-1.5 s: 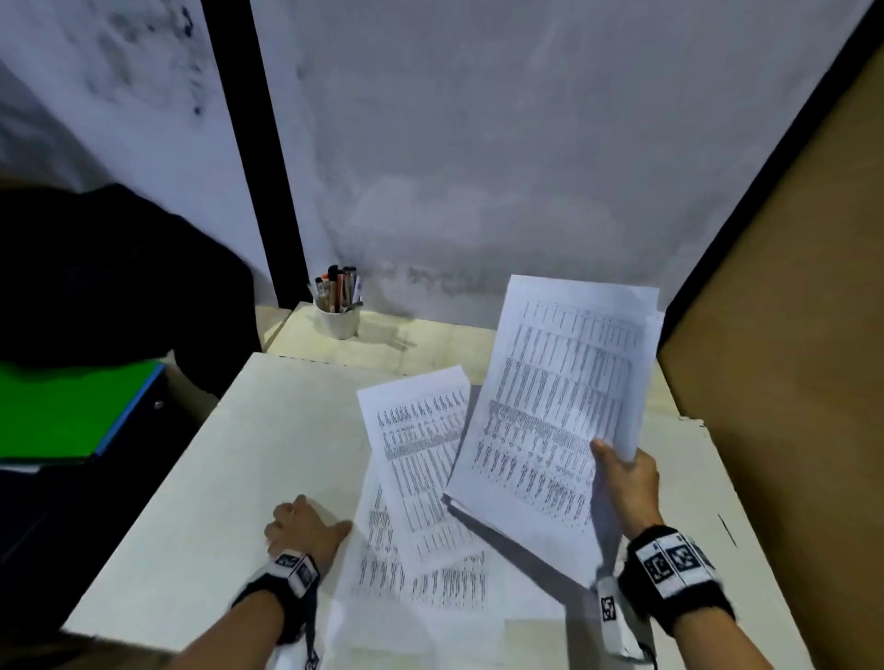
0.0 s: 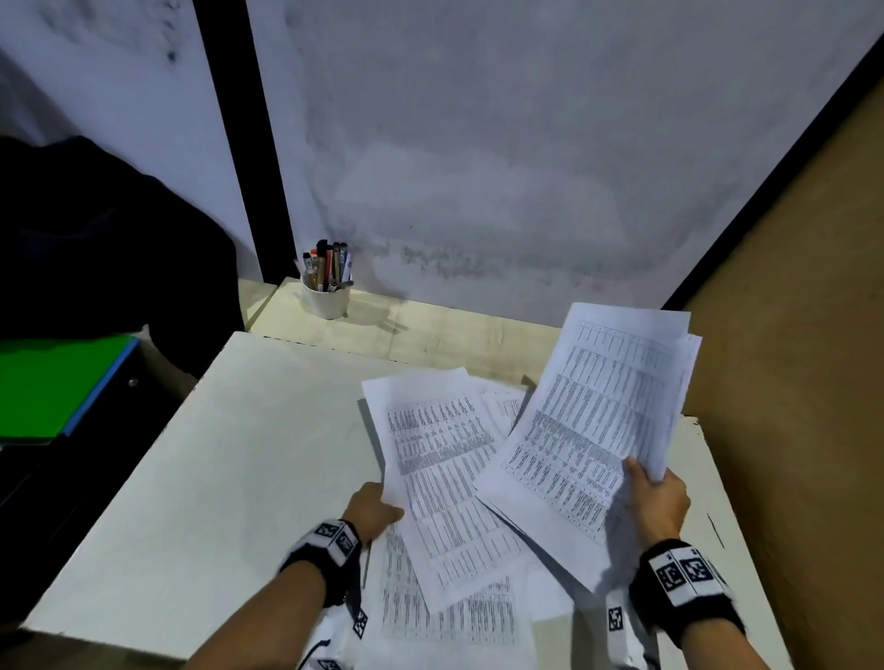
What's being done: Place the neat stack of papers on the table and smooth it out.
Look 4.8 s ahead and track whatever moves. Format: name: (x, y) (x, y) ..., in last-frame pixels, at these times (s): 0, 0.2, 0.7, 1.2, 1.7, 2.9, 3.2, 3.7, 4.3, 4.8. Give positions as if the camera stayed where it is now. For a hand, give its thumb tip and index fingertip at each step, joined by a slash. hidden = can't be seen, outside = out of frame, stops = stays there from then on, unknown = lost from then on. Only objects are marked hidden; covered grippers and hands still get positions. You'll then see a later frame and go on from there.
stack of printed papers: (591, 435) (617, 437) (584, 390) (499, 386) (461, 356) (411, 418) (416, 417) (412, 412) (413, 417) (346, 422)
loose printed sheets: (442, 504) (418, 478) (444, 405) hidden hidden hidden hidden hidden hidden hidden
left hand: (401, 512)/(398, 512) (355, 481)/(359, 488) (371, 410)/(377, 400) (403, 397)/(406, 366) (388, 389)/(391, 367) (372, 335)/(369, 320) (355, 319)/(374, 309) (376, 334)/(369, 308) (364, 407)/(356, 398) (301, 426)/(316, 432)
right hand: (629, 455)/(631, 470) (652, 457)/(653, 473) (586, 438)/(581, 447) (599, 362)/(555, 367) (521, 389)/(526, 382) (467, 328)/(465, 328) (513, 292)/(484, 343) (473, 334)/(470, 335) (473, 360)/(463, 364) (564, 481)/(604, 498)

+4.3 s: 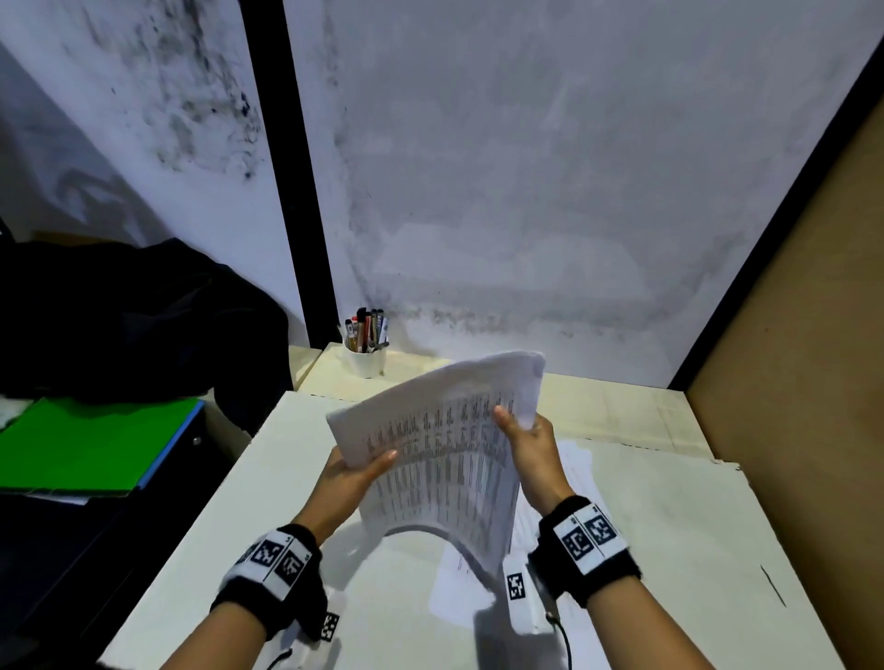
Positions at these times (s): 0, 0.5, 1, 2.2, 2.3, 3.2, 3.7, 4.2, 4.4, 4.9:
stack of printed papers: (442, 456) (383, 465) (391, 457) (378, 461) (375, 465) (460, 453) (454, 458) (447, 456) stops
loose printed sheets: (511, 560) (511, 560) (511, 560) (503, 502) (515, 487) hidden hidden hidden hidden hidden
left hand: (399, 448)/(393, 439) (345, 468)/(358, 474) (346, 457)/(358, 466) (332, 467)/(346, 474) (328, 467)/(342, 475) (391, 431)/(408, 433) (420, 449)/(412, 430) (390, 379)/(408, 380) (397, 382)/(414, 379) (415, 400)/(414, 391)
right hand: (494, 404)/(485, 407) (598, 530)/(644, 550) (542, 539)/(602, 539) (554, 539)/(562, 539) (566, 520)/(568, 516) (507, 446)/(507, 424) (491, 432)/(500, 422) (514, 374)/(497, 402) (515, 375)/(504, 396) (486, 406)/(487, 403)

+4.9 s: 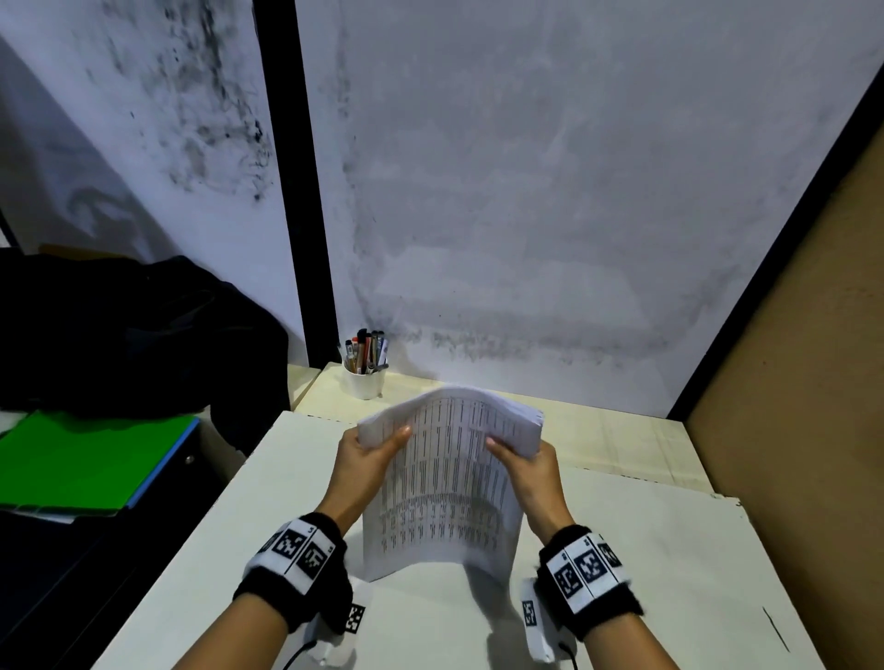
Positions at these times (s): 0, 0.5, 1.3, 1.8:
stack of printed papers: (445, 483) (438, 488) (426, 465) (403, 522)
left hand: (414, 426)/(413, 416) (403, 436)/(399, 429) (376, 470)/(379, 460) (357, 512)/(352, 494)
right hand: (485, 434)/(485, 431) (493, 444)/(496, 433) (454, 507)/(468, 519) (434, 548)/(446, 552)

